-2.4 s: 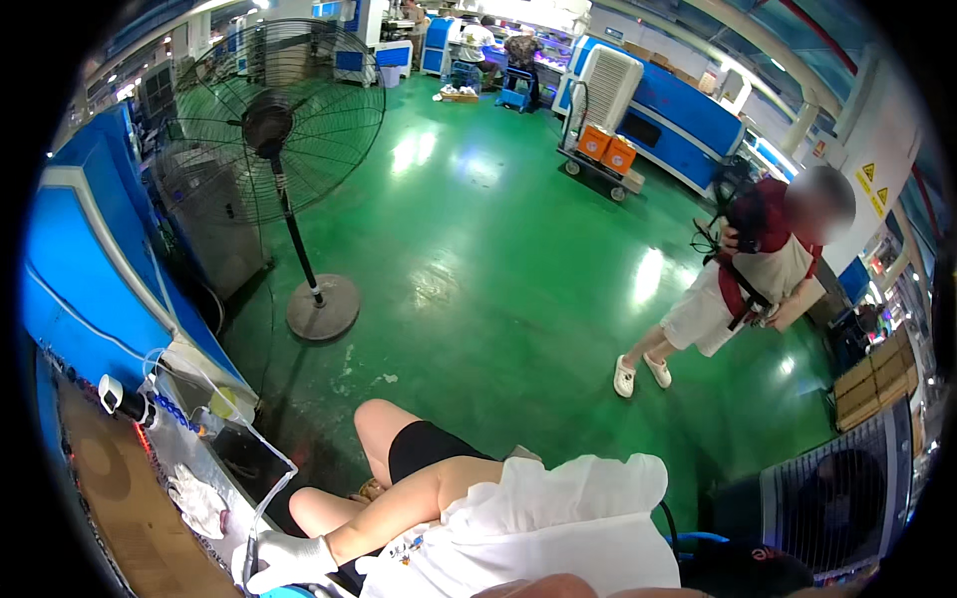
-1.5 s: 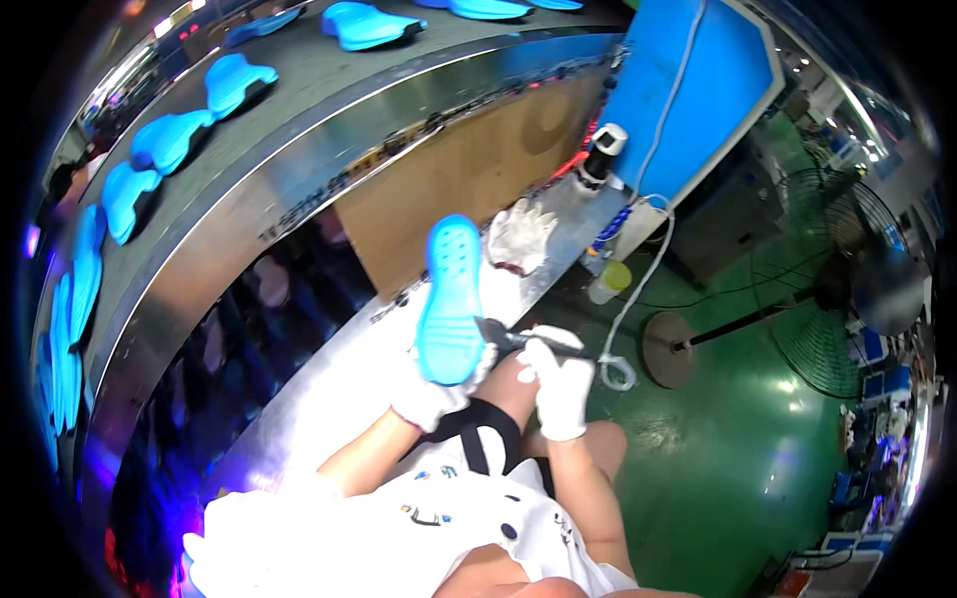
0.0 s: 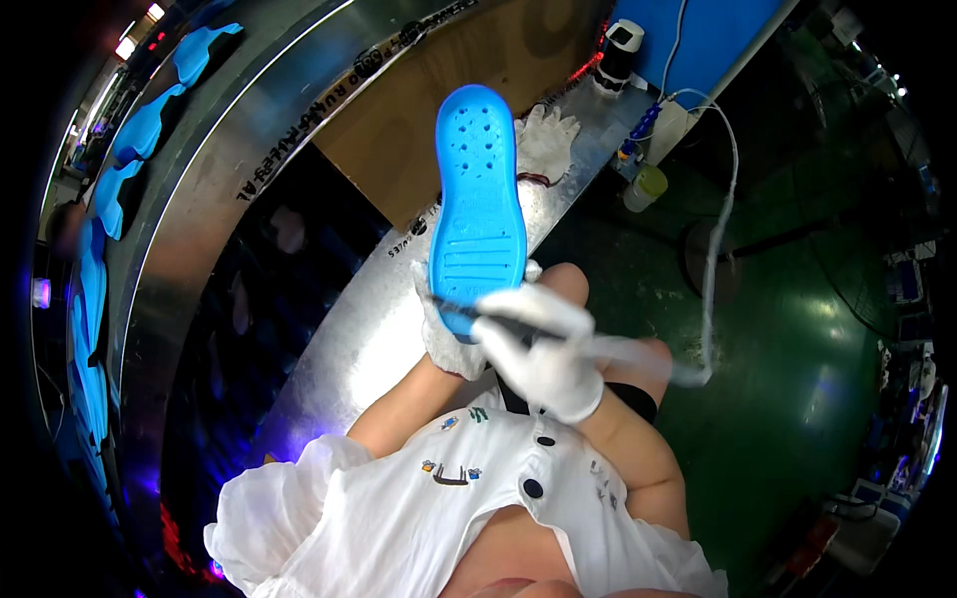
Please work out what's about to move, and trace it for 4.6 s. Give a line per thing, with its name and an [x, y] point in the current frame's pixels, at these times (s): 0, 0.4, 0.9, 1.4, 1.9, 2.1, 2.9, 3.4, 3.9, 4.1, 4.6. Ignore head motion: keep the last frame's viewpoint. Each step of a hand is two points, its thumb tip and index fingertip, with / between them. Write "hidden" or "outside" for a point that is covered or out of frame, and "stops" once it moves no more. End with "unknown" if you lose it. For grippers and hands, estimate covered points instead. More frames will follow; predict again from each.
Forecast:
black glue brush with tube: [501, 323] [507, 317] [522, 312] [542, 319] [561, 315] [569, 327] [564, 323] [574, 313] [580, 280] [602, 273] [590, 277]
blue shoe sole: [478, 212] [482, 210] [536, 234] [543, 260] [529, 249] [523, 245] hidden hidden hidden hidden hidden
blue shoe sole: [200, 49] [200, 49] [200, 49] [200, 49] [200, 49] [200, 49] [200, 49] [231, 15] [238, 16] [364, 129] [451, 243]
left hand: [407, 254]/[500, 239] [416, 247]/[492, 229] [448, 223]/[503, 226] [481, 222]/[514, 252] [479, 201]/[506, 228] [473, 198]/[497, 222] outside [286, 28]/[263, 35] [273, 52]/[259, 24] [409, 276]/[397, 249] [386, 265]/[433, 253]
right hand: [487, 322]/[491, 304] [499, 317]/[502, 299] [512, 328]/[509, 307] [534, 332]/[530, 308] [567, 329]/[549, 302] [578, 345]/[549, 317] [545, 342]/[548, 310] [556, 323]/[553, 297] [573, 283]/[573, 261] [594, 279]/[598, 260] [590, 277]/[591, 265]

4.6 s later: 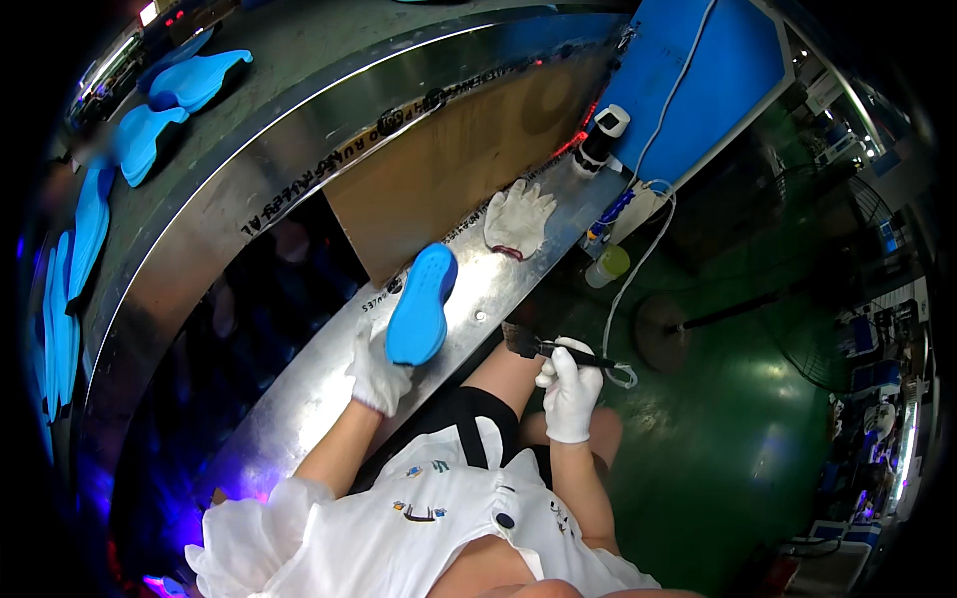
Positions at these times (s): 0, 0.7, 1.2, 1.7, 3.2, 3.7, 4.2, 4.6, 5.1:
black glue brush with tube: [556, 350] [475, 358] [528, 340] [531, 350] [488, 428] [495, 428] [520, 415] [558, 392] [575, 344]
blue shoe sole: [422, 305] [471, 295] [496, 304] [485, 299] [514, 331] [519, 330] [511, 313] [503, 293] [386, 24]
left hand: [360, 318]/[405, 313] [407, 320]/[472, 312] [416, 337]/[492, 332] [407, 333]/[484, 324] [424, 288]/[495, 310] [462, 282]/[481, 302] [447, 267]/[459, 284] [426, 244]/[460, 282] [266, 62]/[403, 49]
right hand: [556, 350]/[557, 338] [466, 355]/[472, 346] [513, 336]/[523, 322] [508, 353]/[520, 337] [479, 431]/[473, 415] [492, 430]/[482, 414] [531, 420]/[512, 402] [547, 392]/[543, 374] [565, 357]/[571, 328]

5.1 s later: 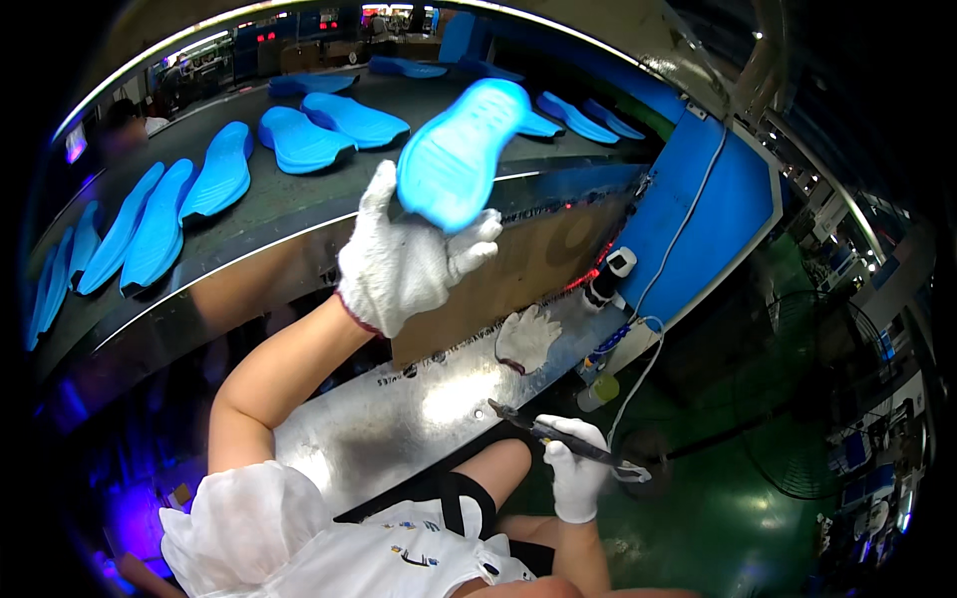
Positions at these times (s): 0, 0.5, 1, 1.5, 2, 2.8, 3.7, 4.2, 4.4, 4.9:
black glue brush with tube: [556, 435] [528, 446] [551, 438] [526, 431] [495, 409] [486, 441] [465, 459] [469, 456] [467, 480] [491, 481]
blue shoe sole: [461, 152] [475, 130] stops
blue shoe sole: [354, 118] [342, 106] [376, 243] [424, 412] [459, 406] [463, 388] [488, 403] [495, 417] [489, 417] [487, 408]
left hand: [379, 159]/[471, 182] [386, 137]/[372, 133] [355, 336]/[352, 300] [379, 406]/[405, 413] [419, 404]/[472, 420] [408, 394]/[467, 404] [434, 381]/[479, 397] [455, 376]/[481, 398] [463, 373]/[472, 387] [462, 368]/[480, 379]
right hand: [546, 444]/[555, 424] [508, 451]/[517, 432] [542, 438]/[548, 426] [526, 430]/[527, 423] [478, 407]/[483, 406] [465, 443]/[471, 431] [458, 470]/[461, 456] [457, 465]/[459, 448] [455, 479]/[456, 464] [487, 487]/[482, 468]

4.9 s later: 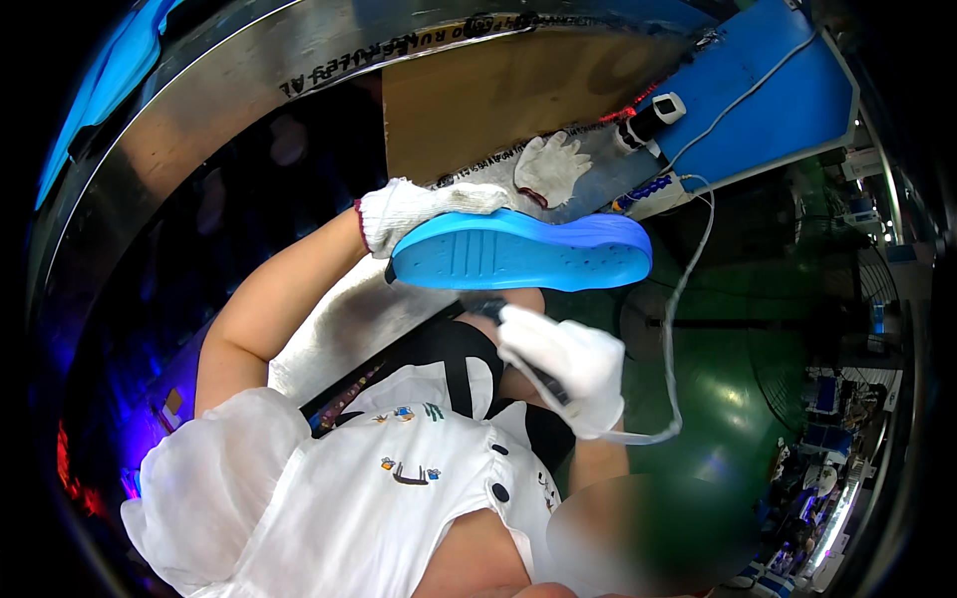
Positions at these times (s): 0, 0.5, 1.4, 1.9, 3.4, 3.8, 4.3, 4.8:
black glue brush with tube: [520, 350] [536, 335] [563, 305] [572, 289] [533, 251] [475, 305] [489, 312] [503, 307]
blue shoe sole: [520, 253] [526, 224] hidden hidden hidden hidden hidden hidden
blue shoe sole: outside outside outside outside [496, 230] [497, 223] [505, 230] [505, 227]
left hand: [491, 198]/[508, 212] [485, 179]/[518, 205] outside outside [416, 236]/[486, 242] [415, 235]/[491, 241] [411, 234]/[494, 251] [411, 229]/[500, 243]
right hand: [514, 355]/[512, 333] [526, 345]/[531, 322] [548, 313]/[563, 290] [564, 290]/[569, 274] [501, 260]/[513, 248] [480, 294]/[490, 279] [493, 294]/[505, 284] [489, 298]/[500, 289]

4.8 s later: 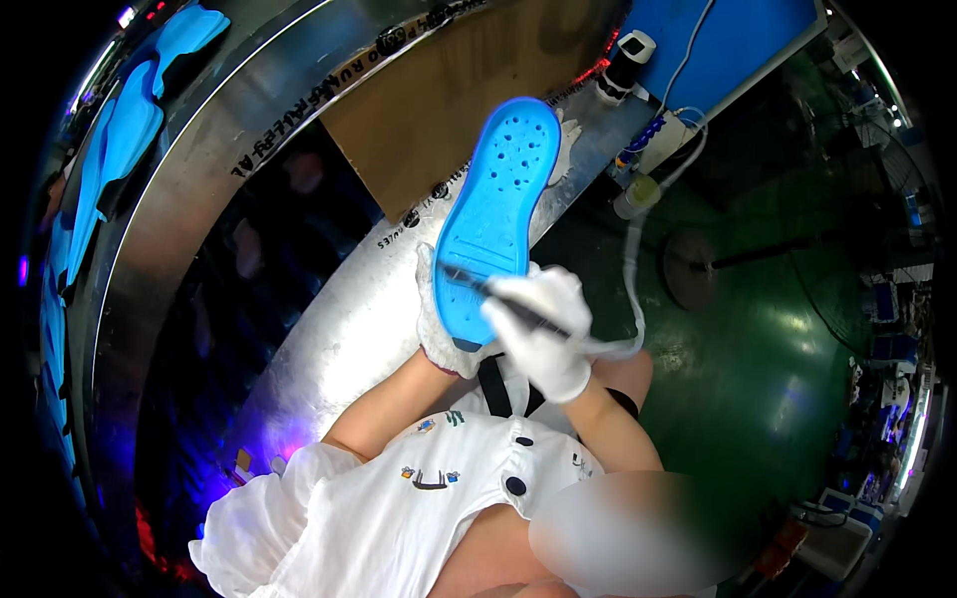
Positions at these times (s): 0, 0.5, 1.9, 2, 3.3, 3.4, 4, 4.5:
black glue brush with tube: [508, 303] [517, 287] [517, 343] [532, 331] [556, 298] [555, 298] [575, 257] [553, 263]
blue shoe sole: [495, 221] [487, 215] [500, 232] [502, 229] outside stops
blue shoe sole: hidden hidden hidden hidden [219, 3] [211, 6] [451, 256] [454, 232]
left hand: [408, 250]/[501, 236] [417, 233]/[499, 225] [462, 175]/[474, 202] [459, 172]/[468, 199] [240, 27]/[230, 34] [213, 45]/[209, 51] [451, 327]/[452, 319] [414, 240]/[475, 247]
right hand: [493, 298]/[500, 287] [503, 301]/[507, 283] [527, 337]/[511, 320] [529, 334]/[513, 316] [543, 304]/[548, 277] [535, 306]/[542, 280] [567, 261]/[575, 245] [549, 263]/[552, 253]

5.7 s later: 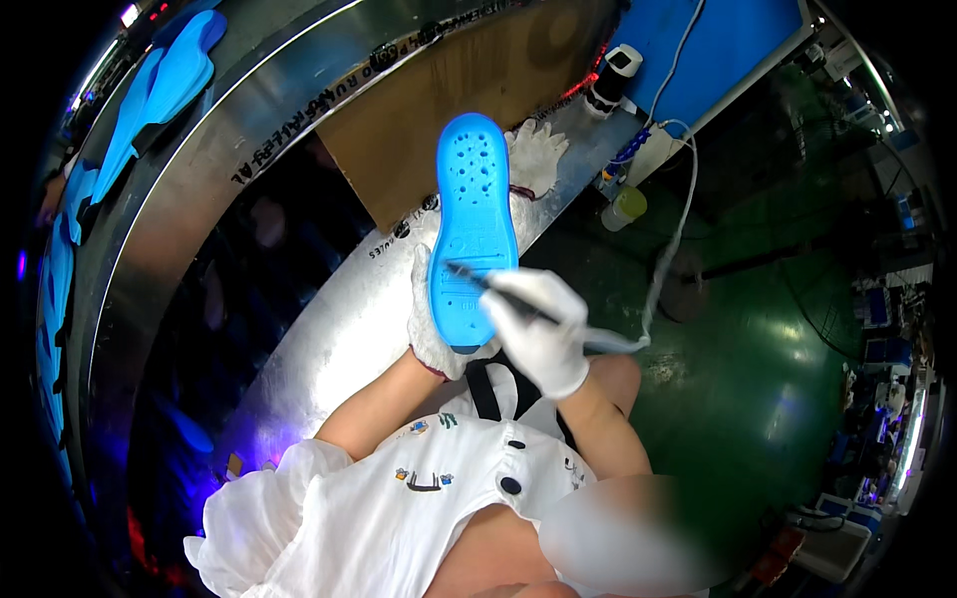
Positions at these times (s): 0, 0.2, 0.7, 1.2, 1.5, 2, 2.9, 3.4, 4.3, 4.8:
black glue brush with tube: [505, 295] [523, 283] [505, 311] [475, 356] [484, 354] [502, 357] [487, 316] [538, 322] [550, 269] [530, 269]
blue shoe sole: [473, 230] [468, 221] [466, 224] [513, 262] [514, 275] [501, 267] [478, 227] hidden hidden hidden
blue shoe sole: [182, 69] [182, 69] [182, 69] [182, 69] [182, 69] [182, 69] [182, 69] [182, 69] [423, 275] [420, 245]
left hand: [417, 252]/[482, 246] [450, 252]/[491, 257] [403, 232]/[483, 229] [461, 216]/[508, 240] [477, 230]/[489, 247] [469, 223]/[479, 238] [407, 208]/[478, 213] unknown
right hand: [490, 297]/[496, 282] [500, 288]/[510, 273] [479, 318]/[485, 301] [468, 365]/[464, 348] [476, 364]/[471, 341] [497, 361]/[490, 344] [490, 320]/[488, 308] [527, 332]/[537, 306] [537, 270]/[543, 256] [515, 273]/[518, 266]

